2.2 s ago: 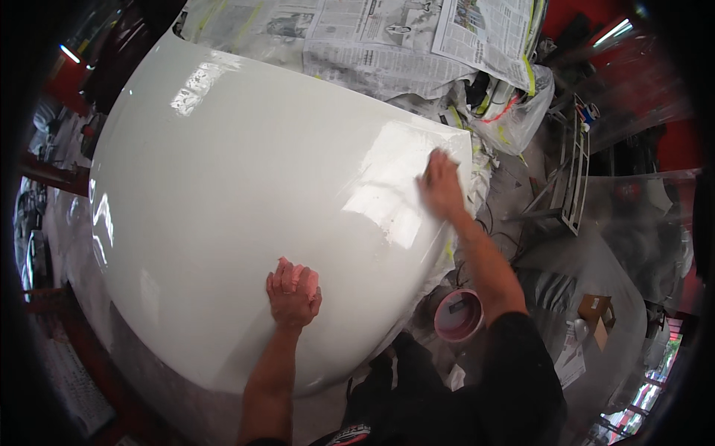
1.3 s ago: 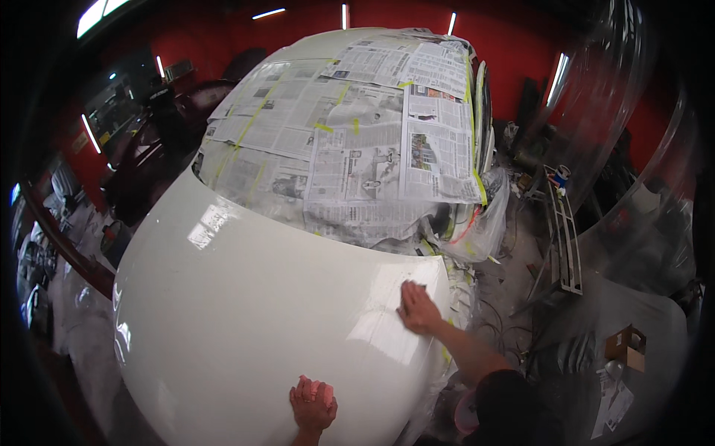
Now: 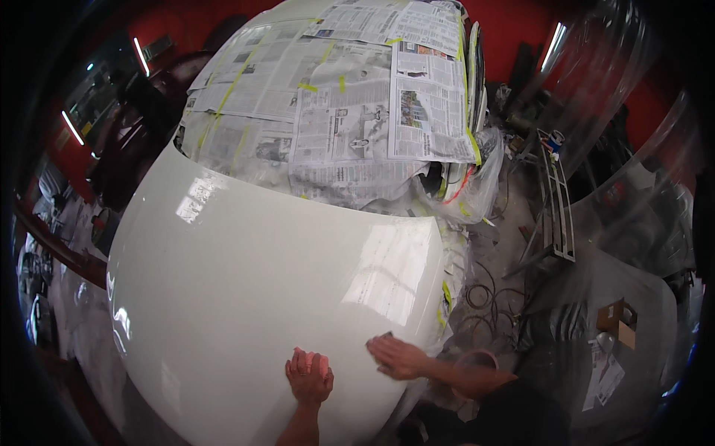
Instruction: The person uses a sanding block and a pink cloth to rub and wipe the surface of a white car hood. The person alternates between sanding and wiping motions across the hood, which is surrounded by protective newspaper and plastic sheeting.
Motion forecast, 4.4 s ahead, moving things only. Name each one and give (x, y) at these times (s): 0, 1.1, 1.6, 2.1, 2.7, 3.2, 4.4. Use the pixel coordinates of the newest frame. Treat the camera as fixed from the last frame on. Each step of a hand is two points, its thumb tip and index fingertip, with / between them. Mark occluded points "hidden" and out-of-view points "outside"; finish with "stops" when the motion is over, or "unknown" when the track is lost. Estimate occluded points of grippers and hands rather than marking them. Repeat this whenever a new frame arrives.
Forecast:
dark gray sanding block: (382, 340) (422, 229) (391, 228) (393, 323) (374, 393) (390, 420) outside
pink cloth: (313, 362) (318, 357) (319, 359) (309, 362) (302, 372) (303, 399) (273, 392)
left hand: (326, 370)/(316, 356) (330, 365)/(321, 349) (332, 368)/(324, 352) (323, 361)/(311, 348) (327, 358)/(302, 350) (388, 445)/(399, 413) outside
right hand: (382, 358)/(376, 334) (399, 246)/(411, 224) (374, 247)/(383, 225) (398, 339)/(388, 323) (386, 397)/(373, 384) (390, 418)/(388, 414) (282, 366)/(270, 362)

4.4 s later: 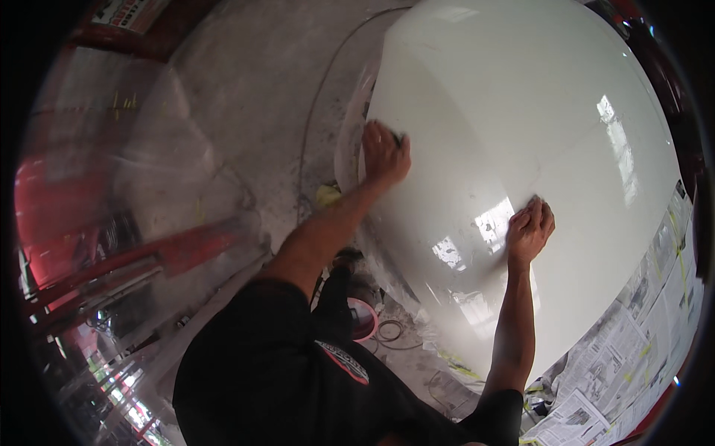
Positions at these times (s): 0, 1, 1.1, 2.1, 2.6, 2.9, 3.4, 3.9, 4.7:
dark gray sanding block: (390, 138) (414, 108) (414, 135) (431, 74) (410, 38) (393, 167) (390, 162) (398, 174) (407, 180)
pink cloth: (534, 209) (531, 202) (534, 205) (538, 199) (535, 192) (534, 196) (530, 204) (465, 321) (455, 300)
left hand: (406, 141)/(375, 124) (423, 109)/(402, 85) (427, 135)/(407, 106) (438, 78)/(421, 55) (430, 49)/(406, 34) (418, 195)/(412, 160) (413, 190)/(410, 157) (412, 183)/(406, 149) (417, 191)/(411, 154)
right hand: (529, 212)/(536, 198) (530, 219)/(540, 209) (531, 222)/(542, 212) (530, 218)/(539, 206) (529, 212)/(541, 200) (529, 211)/(541, 200) (529, 205)/(541, 198) (457, 305)/(474, 309) (435, 271)/(466, 303)

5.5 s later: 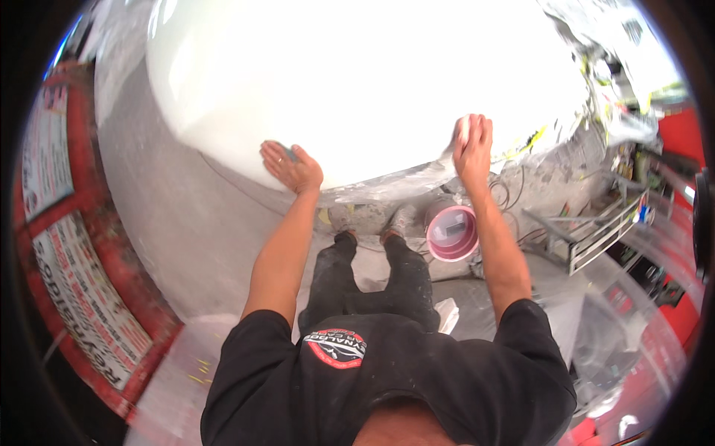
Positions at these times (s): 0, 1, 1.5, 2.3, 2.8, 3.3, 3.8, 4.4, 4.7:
dark gray sanding block: (284, 153) (394, 43) (423, 92) (375, 109) (305, 162) (296, 160) (281, 170) (260, 160) (314, 158)
pink cloth: (465, 129) (436, 234) (496, 137) (478, 36) (480, 34) (485, 31) (480, 28) (483, 32) (491, 33)
left hand: (295, 146)/(266, 144) (399, 59)/(399, 32) (437, 103)/(419, 76) (381, 106)/(342, 97) (298, 148)/(273, 163) (301, 149)/(282, 173) (297, 159)/(278, 178) (271, 150)/(254, 171) (309, 146)/(279, 159)
right hand: (461, 138)/(471, 120) (445, 229)/(441, 228) (489, 157)/(493, 140) (475, 41)/(488, 26) (475, 37)/(484, 27) (478, 32)/(493, 24) (477, 32)/(491, 24) (478, 33)/(493, 25) (483, 34)/(497, 26)

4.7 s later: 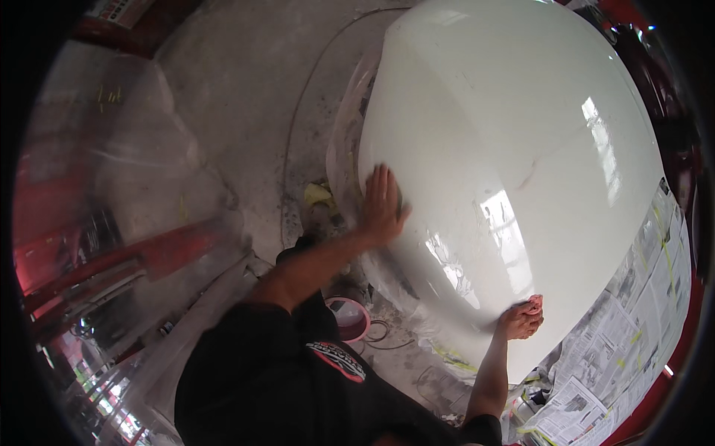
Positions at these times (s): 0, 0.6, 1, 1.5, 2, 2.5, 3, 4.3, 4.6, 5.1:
dark gray sanding block: (393, 195) (371, 98) (384, 79) (393, 137) (379, 192) (384, 165) (387, 117) (382, 40) (387, 54) (380, 31)
pink cloth: (534, 304) (529, 293) (528, 293) (530, 300) (532, 305) (533, 305) (505, 176) (492, 157) (490, 161) (485, 153)
left hand: (404, 187)/(383, 158) (393, 114)/(366, 92) (401, 104)/(379, 77) (403, 146)/(383, 118) (392, 183)/(371, 156) (393, 163)/(374, 133) (401, 125)/(378, 101) (397, 54)/(374, 43) (400, 61)/(377, 51) (399, 35)/(374, 32)
right hand: (532, 300)/(540, 307) (531, 290)/(541, 293) (529, 290)/(539, 293) (527, 297)/(538, 299) (531, 303)/(541, 308) (531, 302)/(541, 307) (503, 183)/(521, 172) (493, 166)/(503, 148) (489, 165)/(502, 150) (488, 161)/(501, 146)

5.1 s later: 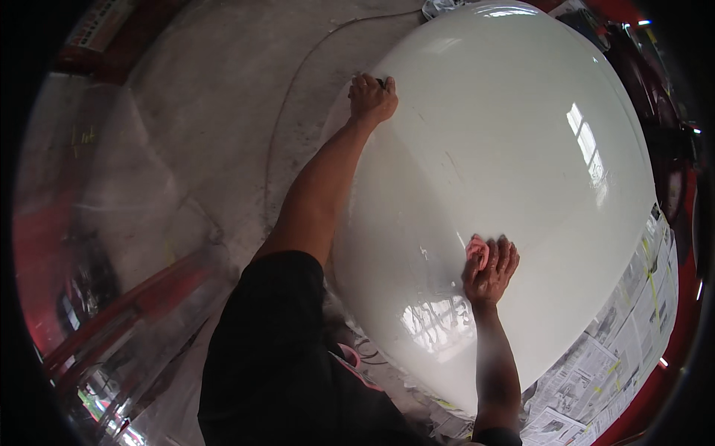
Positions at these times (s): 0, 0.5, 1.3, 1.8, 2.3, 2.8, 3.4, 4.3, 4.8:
dark gray sanding block: (377, 85) (402, 142) (376, 150) (385, 198) (451, 240) (409, 142) (407, 137) (372, 157) (361, 256)
left hand: (398, 93)/(370, 84) (411, 134)/(382, 112) (385, 158)/(368, 133) (398, 195)/(382, 164) (458, 236)/(443, 199) (428, 165)/(405, 133) (428, 149)/(398, 124) (390, 169)/(367, 143) (380, 249)/(355, 224)

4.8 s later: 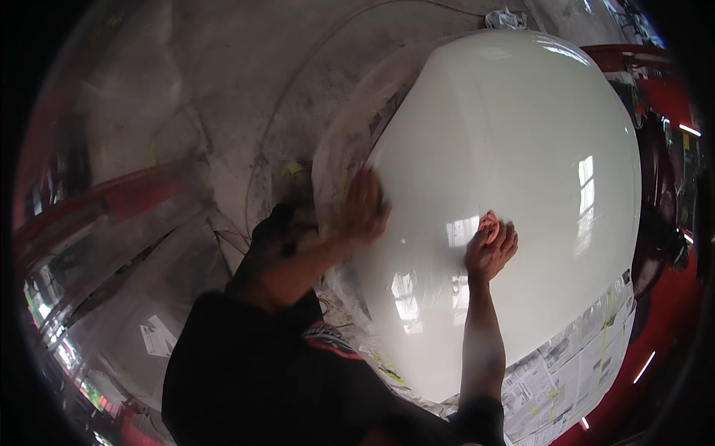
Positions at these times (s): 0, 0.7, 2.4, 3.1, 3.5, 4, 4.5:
dark gray sanding block: (374, 194) (416, 98) (444, 186) (443, 102) (419, 67) (398, 91) (379, 156)
pink cloth: (489, 226) (486, 218) (485, 227) (481, 216) (479, 212) (479, 216) (486, 228)
left hand: (394, 192)/(378, 161) (425, 121)/(406, 90) (449, 197)/(453, 158) (457, 112)/(433, 83) (433, 76)/(410, 52) (409, 101)/(394, 77) (390, 168)/(378, 135)

